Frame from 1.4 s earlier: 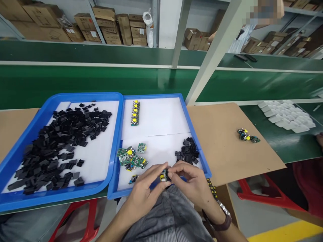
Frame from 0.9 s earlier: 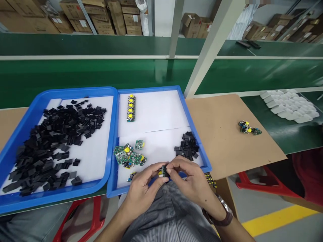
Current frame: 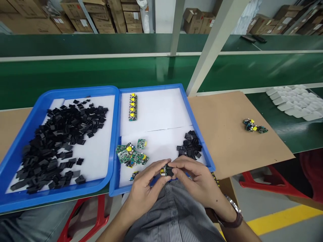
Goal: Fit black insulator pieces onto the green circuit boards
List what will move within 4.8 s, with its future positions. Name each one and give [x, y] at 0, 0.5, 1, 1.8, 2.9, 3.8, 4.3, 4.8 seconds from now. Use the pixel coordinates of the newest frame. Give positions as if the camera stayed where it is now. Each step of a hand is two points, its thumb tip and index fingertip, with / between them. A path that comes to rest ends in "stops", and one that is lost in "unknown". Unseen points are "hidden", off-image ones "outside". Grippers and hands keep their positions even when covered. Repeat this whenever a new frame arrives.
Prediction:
green circuit board with yellow transformer: [164, 172] [164, 171] [164, 173] [168, 175] [160, 178] stops
black insulator piece: [170, 171] [169, 170] [168, 171] [173, 172] [166, 175] [166, 176] [164, 177] [161, 176]
left hand: [166, 178]/[169, 162] [166, 177]/[167, 163] [166, 178]/[168, 164] [171, 179]/[174, 166] [164, 181]/[163, 170] [163, 181]/[164, 171] [161, 183]/[161, 173] [159, 180]/[161, 171]
right hand: [175, 171]/[167, 167] [173, 170]/[168, 170] [174, 172]/[167, 175] [175, 169]/[173, 167] [172, 186]/[166, 172] [172, 181]/[167, 174] [167, 187]/[165, 178] [167, 183]/[159, 176]

